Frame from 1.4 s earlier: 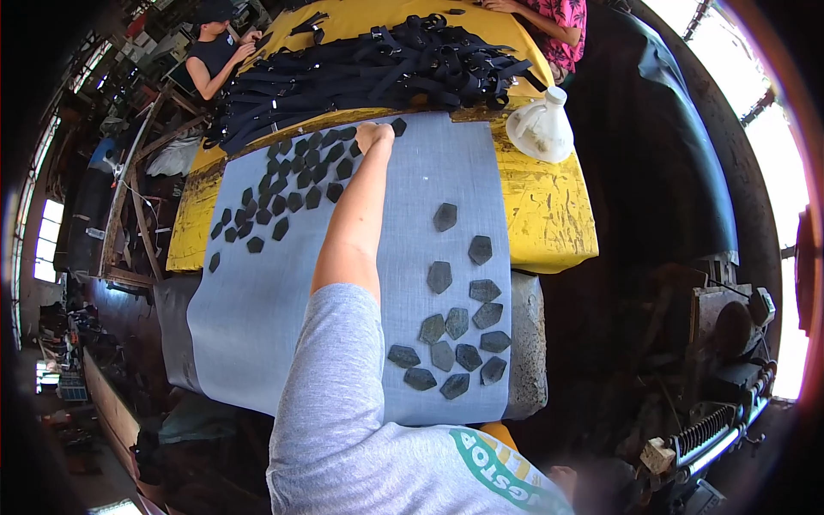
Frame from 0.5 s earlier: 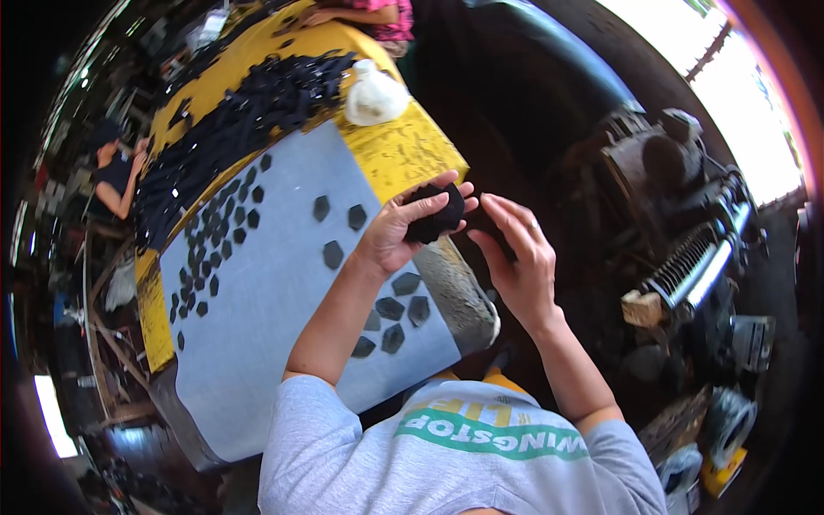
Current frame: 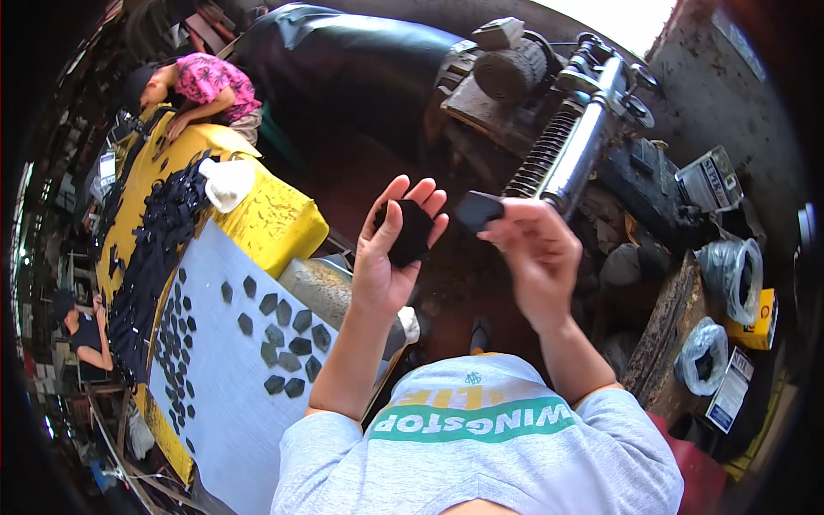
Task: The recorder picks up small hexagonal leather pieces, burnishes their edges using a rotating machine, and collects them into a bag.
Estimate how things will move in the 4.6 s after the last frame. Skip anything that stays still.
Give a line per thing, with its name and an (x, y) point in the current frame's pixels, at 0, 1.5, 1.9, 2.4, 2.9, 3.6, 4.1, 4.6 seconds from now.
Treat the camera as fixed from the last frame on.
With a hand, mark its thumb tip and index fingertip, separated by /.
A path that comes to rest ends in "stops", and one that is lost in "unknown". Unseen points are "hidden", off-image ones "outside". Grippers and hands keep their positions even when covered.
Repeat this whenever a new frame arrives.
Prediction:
stack of black leather pieces: (404, 232) (483, 166) (436, 197) (474, 240) (452, 192) (470, 174) (432, 163) (267, 265)
black hexagonal leather piece: (479, 211) (514, 178) (459, 146) (501, 174) hidden hidden hidden (249, 224)
black hexagonal leather piece: hidden hidden hidden hidden (605, 191) (524, 190) hidden hidden
left hand: (390, 207)/(402, 179) (507, 186)/(514, 163) (434, 148)/(447, 159) (473, 177)/(490, 197) (474, 160)/(474, 154) (505, 191)/(509, 173) (462, 167)/(464, 158) (245, 240)/(255, 238)
right hand: (497, 226)/(498, 209) (613, 223)/(613, 216) (571, 214)/(580, 211) (513, 227)/(512, 219) (622, 212)/(631, 215) (587, 227)/(593, 224) (593, 254)/(595, 250) (529, 290)/(527, 286)

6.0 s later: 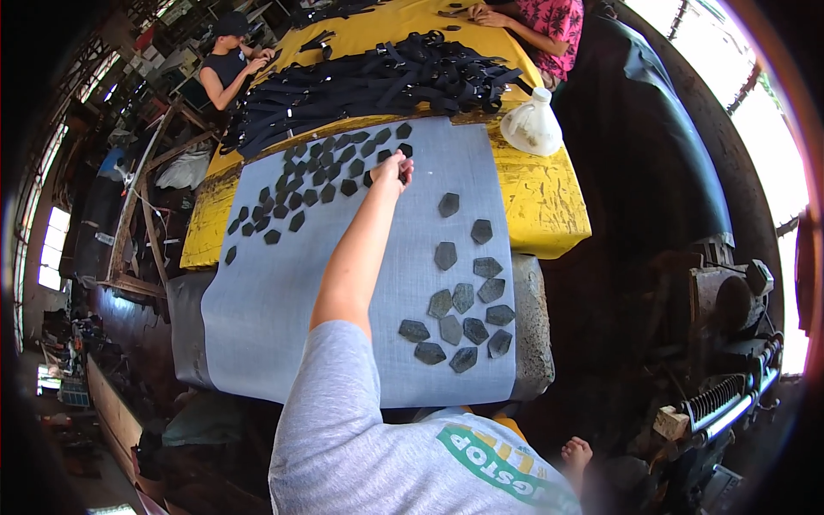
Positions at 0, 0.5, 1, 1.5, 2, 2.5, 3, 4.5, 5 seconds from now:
stack of black leather pieces: hidden (546, 261) (656, 385) (679, 363) (700, 373) (707, 336) (683, 426) (700, 364) (683, 321)
black hexagonal leather piece: hidden hidden (667, 386) (685, 449) (699, 405) (722, 356) (719, 405) hidden hidden
black hexagonal leather piece: hidden hidden hidden hidden hidden hidden hidden (704, 401) (643, 319)
left hand: (404, 152)/(406, 159) (560, 245)/(571, 236) (670, 381)/(682, 359) (698, 363)/(701, 355) (693, 403)/(708, 392) (713, 358)/(715, 348) (719, 394)/(711, 411) (693, 393)/(708, 387) (694, 344)/(695, 336)
right hand: (574, 440)/(574, 436) (593, 342)/(601, 335) (670, 405)/(672, 399) (690, 461)/(695, 454) (696, 451)/(699, 447) (691, 469)/(695, 468) (691, 437)/(700, 440) (686, 458)/(688, 457) (628, 445)/(624, 445)

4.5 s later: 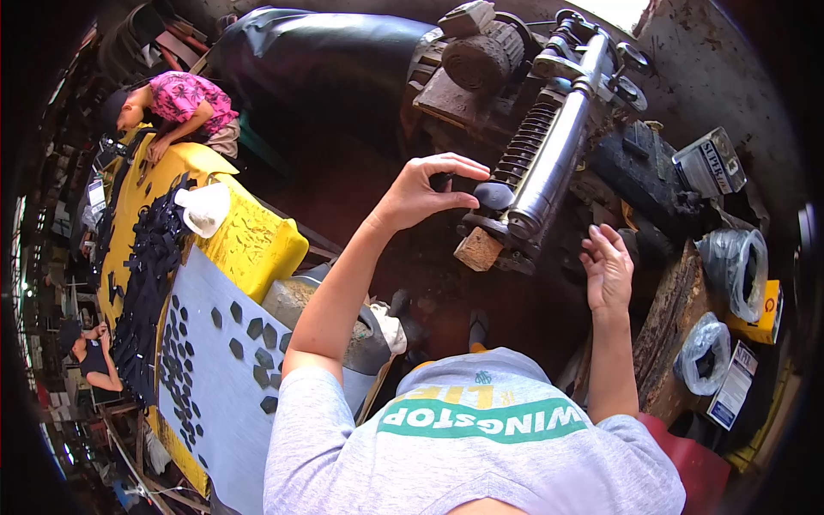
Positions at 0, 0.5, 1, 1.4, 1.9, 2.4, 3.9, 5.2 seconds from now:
stack of black leather pieces: (440, 182) (370, 189) (245, 332) (227, 383) (220, 401) hidden (217, 408) (349, 322)
black hexagonal leather piece: (493, 196) (311, 256) (209, 299) (196, 364) (201, 388) (203, 392) (195, 404) (195, 404)
left hand: (477, 205)/(487, 178) (401, 185)/(401, 176) (216, 308)/(225, 306) (202, 371)/(209, 371) (202, 390)/(208, 392) (205, 394)/(208, 398) (197, 400)/(204, 394) (332, 302)/(338, 278)
right hand: (596, 232)/(601, 225) (559, 268)/(557, 273) (491, 268)/(490, 263) (477, 264)/(477, 257) (469, 273)/(471, 269) (469, 279)/(470, 276) (460, 279)/(459, 274) (371, 301)/(370, 295)

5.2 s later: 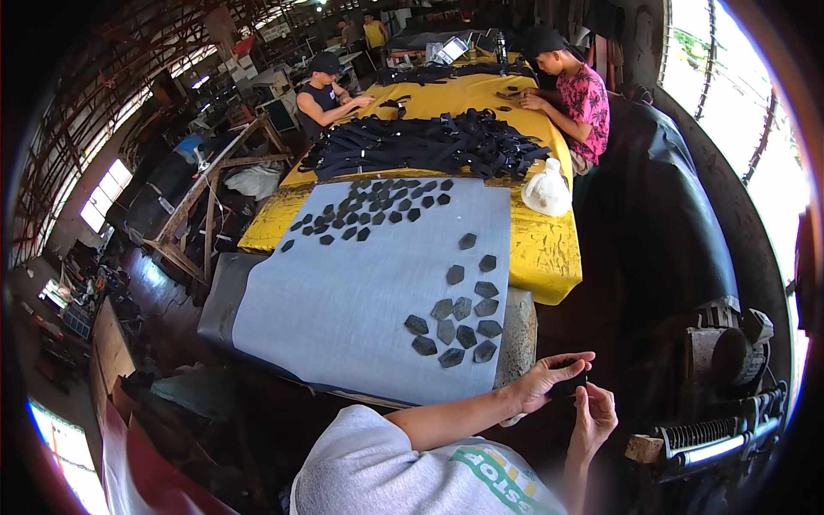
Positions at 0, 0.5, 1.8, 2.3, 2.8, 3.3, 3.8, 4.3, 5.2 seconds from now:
stack of black leather pieces: (563, 382) (546, 392) (595, 396) (584, 388) (639, 372) (669, 393) (678, 395) (640, 389) (645, 424)
black hexagonal leather piece: (579, 380) (594, 390) (679, 513) (671, 498) (664, 485) (678, 434) (677, 428) (679, 372) (693, 399)
left hand: (579, 364)/(591, 356) (564, 361)/(571, 368) (626, 388)/(633, 381) (612, 358)/(595, 368) (656, 391)/(664, 381) (667, 426)/(684, 417) (669, 429)/(685, 425) (671, 359)/(667, 374) (685, 391)/(686, 399)
right hand: (583, 390)/(586, 387) (606, 400)/(606, 400) outside outside (669, 499)/(673, 493) (672, 497)/(676, 492) (667, 511)/(671, 508) (665, 454)/(673, 452) (684, 433)/(685, 431)

